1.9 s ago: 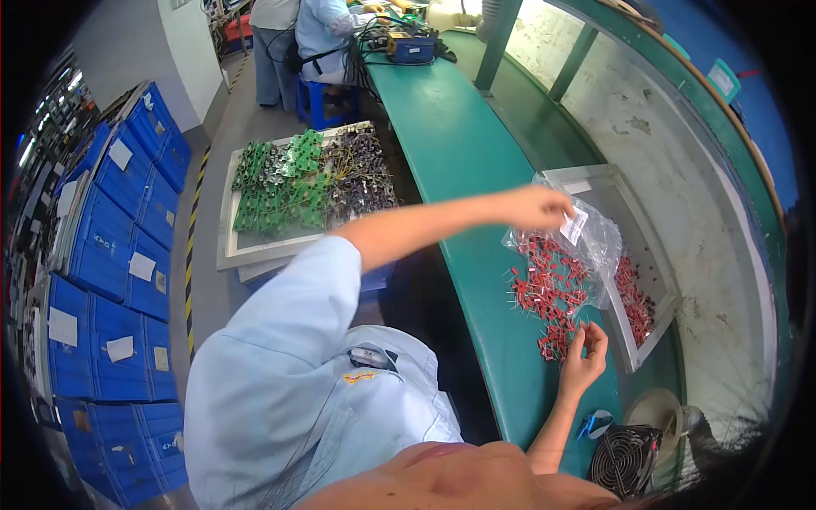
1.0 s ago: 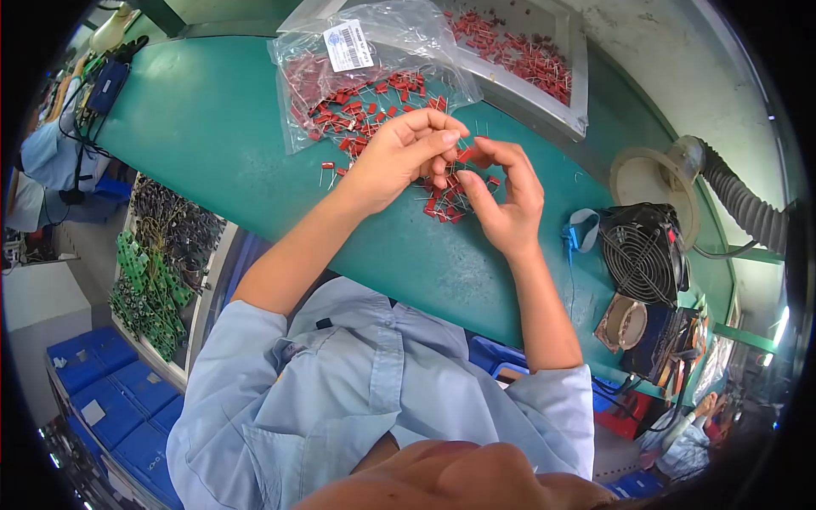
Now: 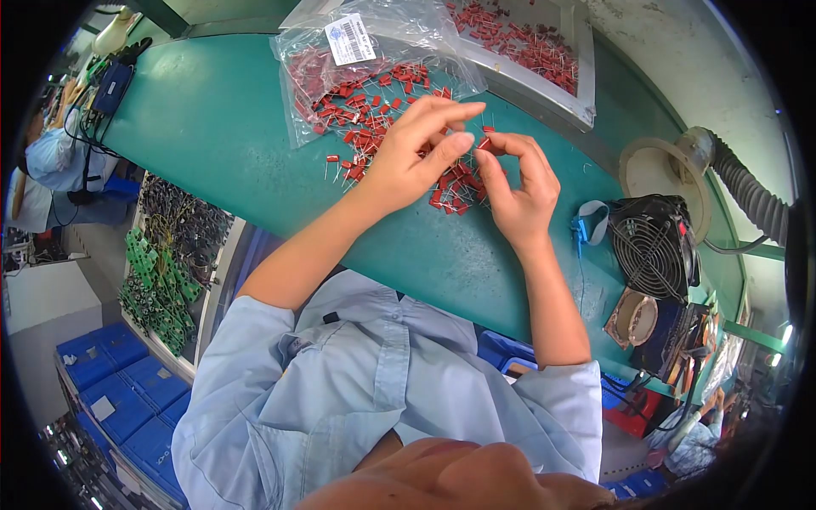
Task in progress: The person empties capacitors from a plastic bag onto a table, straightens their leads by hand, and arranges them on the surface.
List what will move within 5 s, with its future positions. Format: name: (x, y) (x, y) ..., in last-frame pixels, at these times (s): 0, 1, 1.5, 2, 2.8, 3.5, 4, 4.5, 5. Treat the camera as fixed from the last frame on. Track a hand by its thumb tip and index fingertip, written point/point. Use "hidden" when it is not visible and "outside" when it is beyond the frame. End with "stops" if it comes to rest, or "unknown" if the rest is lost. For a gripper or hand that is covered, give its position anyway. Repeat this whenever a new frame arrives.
red capacitor: (485, 144) (494, 138) (496, 145) (495, 144) (541, 70) hidden hidden hidden hidden
red capacitor: hidden hidden hidden hidden hidden (509, 196) (477, 254) (476, 258) (479, 248)
left hand: (464, 139)/(477, 110) (486, 187)/(494, 122) (487, 203)/(501, 125) (482, 187)/(498, 126) (426, 108)/(432, 71) (457, 142)/(465, 127) (458, 254)/(457, 266) (457, 267)/(453, 261) (415, 231)/(422, 219)
right hand: (475, 153)/(489, 140) (499, 138)/(491, 139) (502, 137)/(493, 143) (500, 139)/(492, 145) (540, 62)/(541, 68) (508, 203)/(507, 203) (483, 259)/(479, 247) (479, 260)/(479, 259) (484, 249)/(495, 252)

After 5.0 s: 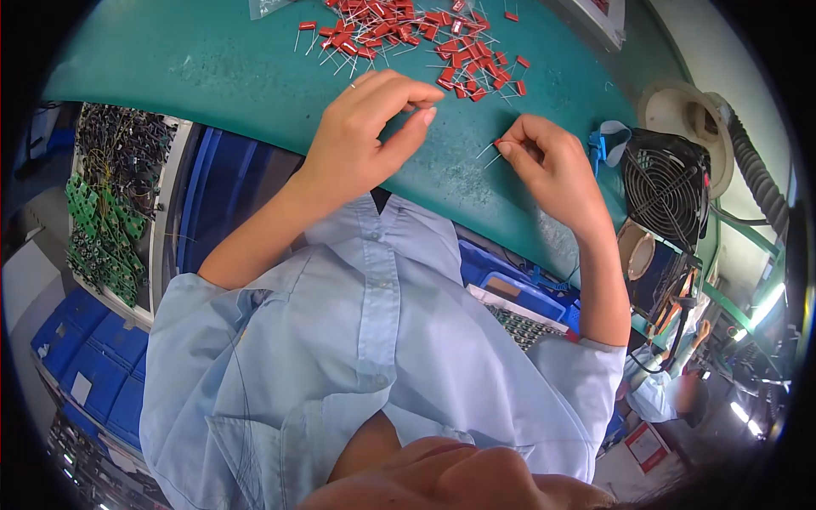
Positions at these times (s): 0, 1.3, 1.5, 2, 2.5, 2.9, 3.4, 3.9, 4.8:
red capacitor: (497, 144) outside hidden hidden hidden hidden hidden hidden hidden
red capacitor: (523, 61) (523, 61) (523, 61) (558, 68) (516, 153) (499, 139) (495, 138) (491, 139) outside
right hand: (505, 146)/(517, 152) outside outside/(570, 0) (552, 66)/(553, 61) (516, 151)/(516, 155) (504, 140)/(515, 145) (502, 140)/(515, 142) (502, 152)/(508, 146) outside

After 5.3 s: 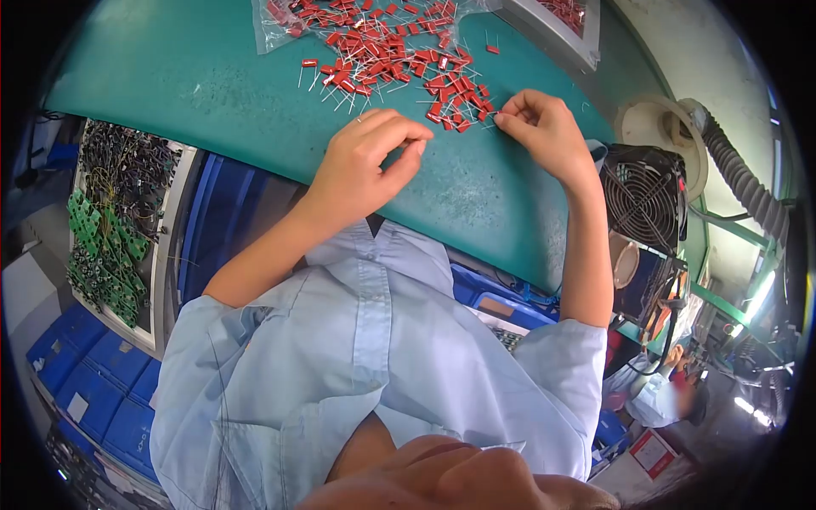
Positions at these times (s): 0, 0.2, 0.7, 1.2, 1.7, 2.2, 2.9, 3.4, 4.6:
red capacitor: (497, 117) (524, 115) (477, 181) (491, 186) (485, 180) (481, 183) (528, 109) hidden hidden
red capacitor: (463, 125) (463, 125) (463, 125) (463, 125) (463, 125) (463, 125) (463, 125) (463, 125) (485, 165)
right hand: (499, 119)/(509, 119) (520, 119)/(524, 121) (483, 181)/(490, 184) (495, 189)/(495, 184) (491, 185)/(500, 186) (487, 193)/(494, 193) (533, 106)/(532, 110) (515, 93)/(515, 88) (488, 170)/(497, 170)

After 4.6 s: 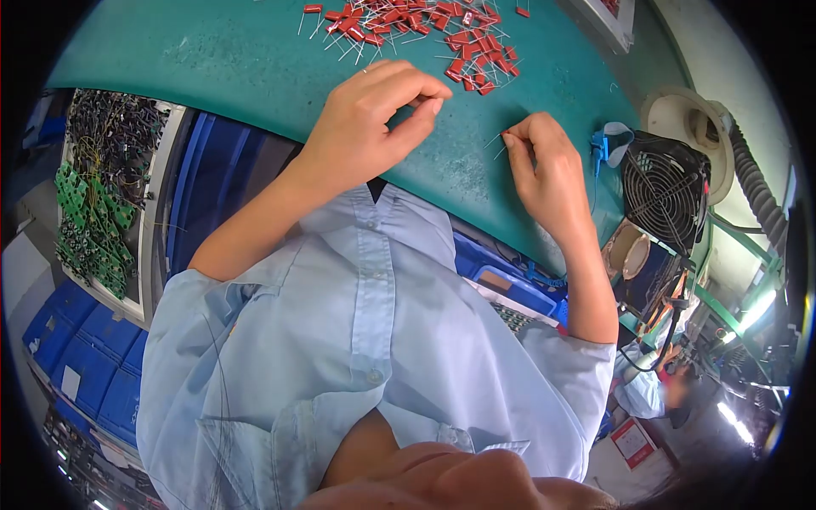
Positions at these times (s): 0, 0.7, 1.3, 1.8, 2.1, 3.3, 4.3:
red capacitor: (506, 134) (504, 135) (511, 133) outside hidden hidden hidden
red capacitor: hidden hidden hidden hidden hidden (515, 130) (533, 118)
right hand: (511, 139)/(521, 141) (505, 145)/(517, 147) (520, 134)/(521, 136) outside (531, 20)/(534, 25) (519, 133)/(522, 133) (532, 128)/(531, 127)

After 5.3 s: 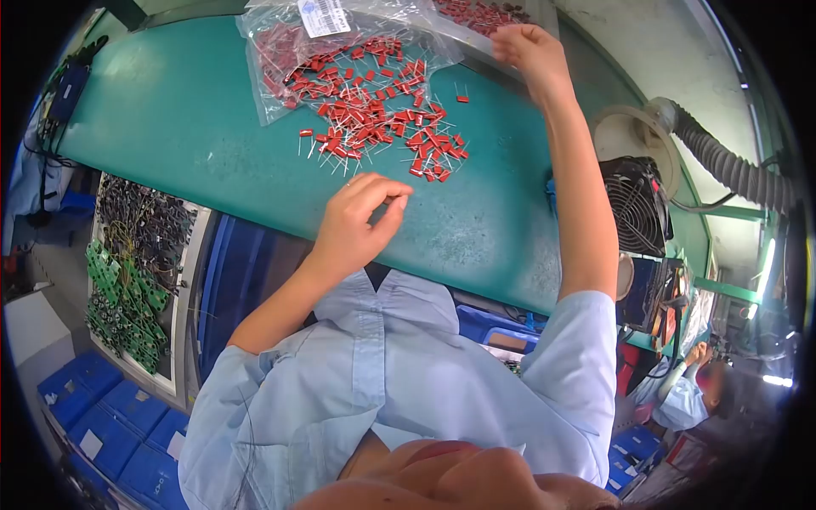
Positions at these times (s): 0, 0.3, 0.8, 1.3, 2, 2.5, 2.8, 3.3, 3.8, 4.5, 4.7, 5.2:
red capacitor: (463, 98) (461, 97) (466, 183) (450, 199) (450, 200) (518, 48) hidden hidden hidden hidden hidden hidden
red capacitor: hidden hidden hidden hidden hidden hidden (452, 153) (442, 166) (472, 211) (463, 209) (458, 210) (481, 153)
right hand: (502, 32)/(498, 34) (465, 101)/(471, 94) (469, 177)/(470, 183) (453, 204)/(461, 204) (449, 208)/(457, 208) (518, 39)/(519, 40) (483, 81)/(486, 85) (453, 161)/(461, 155) (474, 206)/(483, 205) (474, 211)/(477, 203) (476, 219)/(473, 209) (489, 146)/(495, 149)

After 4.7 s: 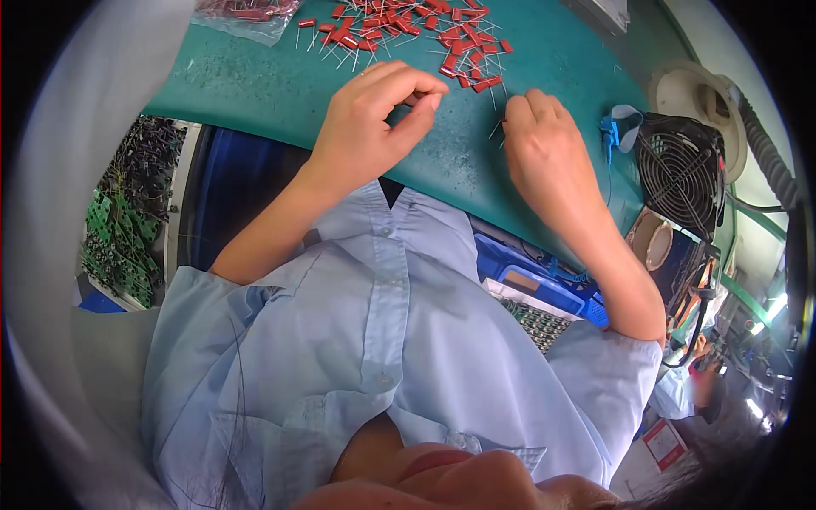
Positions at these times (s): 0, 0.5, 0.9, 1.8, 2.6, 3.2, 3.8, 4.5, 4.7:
red capacitor: (504, 124) (544, 56) outside hidden hidden hidden hidden hidden hidden
red capacitor: (506, 46) (506, 46) (506, 46) (552, 57) (529, 111) (499, 125) (494, 125) (547, 31) outside
right hand: (520, 141)/(519, 127) (548, 55)/(554, 62) outside (548, 59)/(543, 49) (532, 111)/(526, 115) (503, 126)/(517, 132) (505, 138)/(511, 136) (547, 21)/(549, 33) outside

